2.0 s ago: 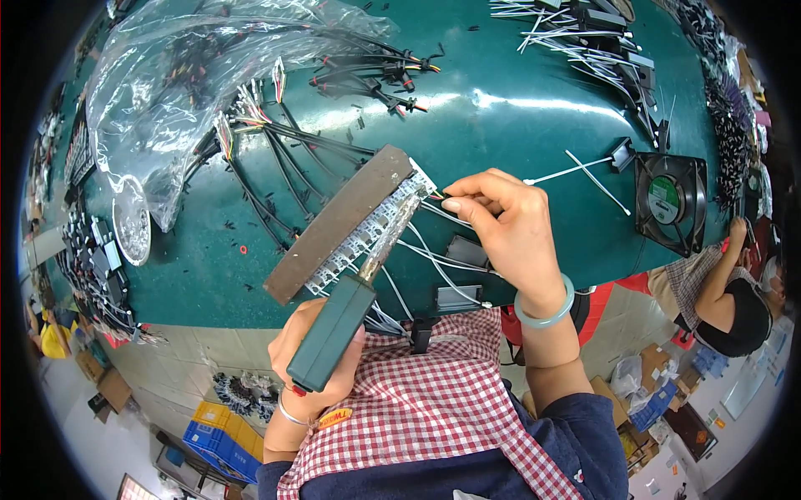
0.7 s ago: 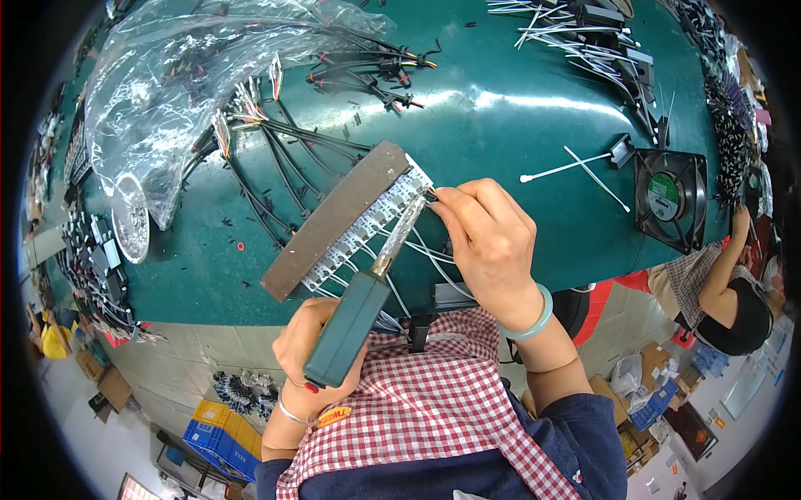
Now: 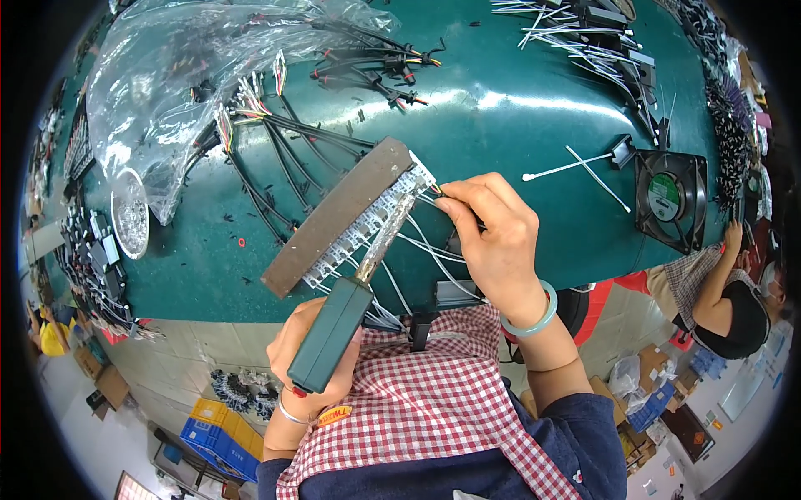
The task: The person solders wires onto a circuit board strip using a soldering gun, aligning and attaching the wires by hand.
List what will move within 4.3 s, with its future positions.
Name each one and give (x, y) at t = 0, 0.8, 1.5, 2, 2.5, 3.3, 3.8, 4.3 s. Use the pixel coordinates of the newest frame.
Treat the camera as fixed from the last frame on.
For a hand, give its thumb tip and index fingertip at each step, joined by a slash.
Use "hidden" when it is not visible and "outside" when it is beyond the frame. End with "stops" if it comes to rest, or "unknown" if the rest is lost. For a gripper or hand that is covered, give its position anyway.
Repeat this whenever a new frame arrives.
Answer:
green soldering gun: (337, 321) (338, 320) (346, 317) (306, 344) (141, 344) (188, 374) (259, 273) (259, 274)
short black cable with colored leads: (443, 195) (443, 197) (438, 197) (439, 198) (439, 197) (463, 224) stops
short black cable with colored leads: (390, 55) (390, 55) (390, 55) (390, 55) (390, 55) (369, 37) (333, 268) (385, 310)
left hand: (351, 330)/(341, 310) (352, 328)/(340, 310) (354, 329)/(342, 313) (323, 340)/(309, 326) (164, 332)/(153, 327) (216, 345)/(190, 336) (306, 308)/(266, 271) (316, 310)/(281, 262)
right hand: (444, 205)/(451, 193) (441, 203)/(448, 193) (438, 205)/(444, 194) (438, 205)/(445, 194) (445, 198)/(450, 190) (453, 61)/(449, 43) (376, 275)/(371, 265) (358, 279)/(347, 279)

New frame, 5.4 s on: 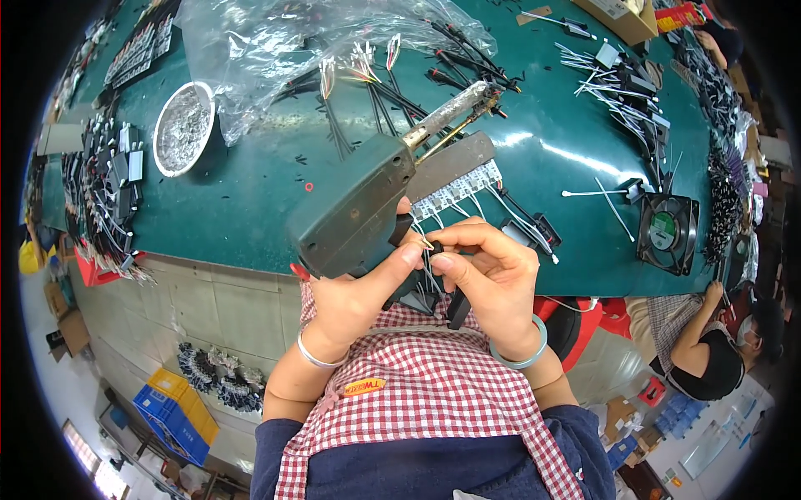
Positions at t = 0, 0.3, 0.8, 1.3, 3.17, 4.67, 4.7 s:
green soldering gun: (363, 196) (367, 194) (368, 206) (374, 207) (389, 284) stops
short black cable with colored leads: (441, 254) (438, 255) (439, 254) (436, 254) hidden (486, 200) (485, 201)
left hand: (413, 248)/(389, 189) (412, 247)/(390, 188) (417, 255)/(398, 200) (417, 256)/(403, 207) (394, 295)/(392, 279) stops

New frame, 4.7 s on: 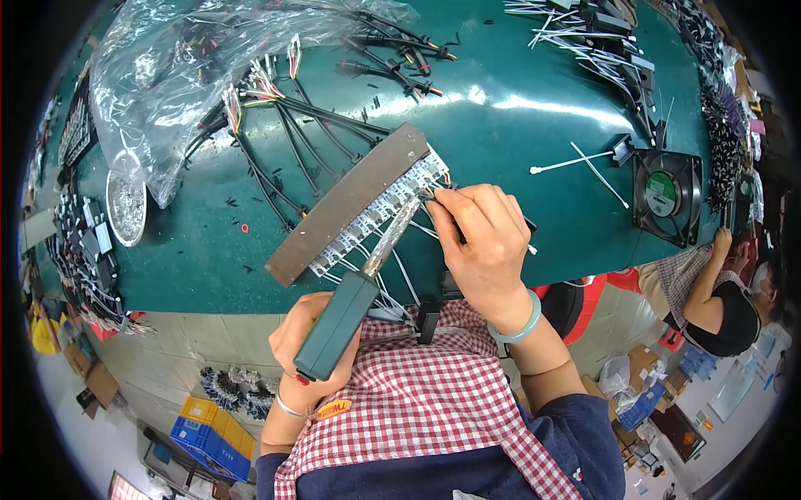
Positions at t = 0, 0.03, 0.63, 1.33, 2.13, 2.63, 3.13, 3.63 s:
green soldering gun: (343, 315) (343, 315) (329, 328) (332, 324) (337, 320) (298, 347) (151, 359) (221, 348)
left hand: (351, 321)/(339, 304) (351, 321)/(339, 305) (342, 327)/(335, 312) (344, 326)/(331, 308) (346, 325)/(333, 311) (318, 341)/(301, 330) (183, 329)/(157, 322) (255, 336)/(232, 318)

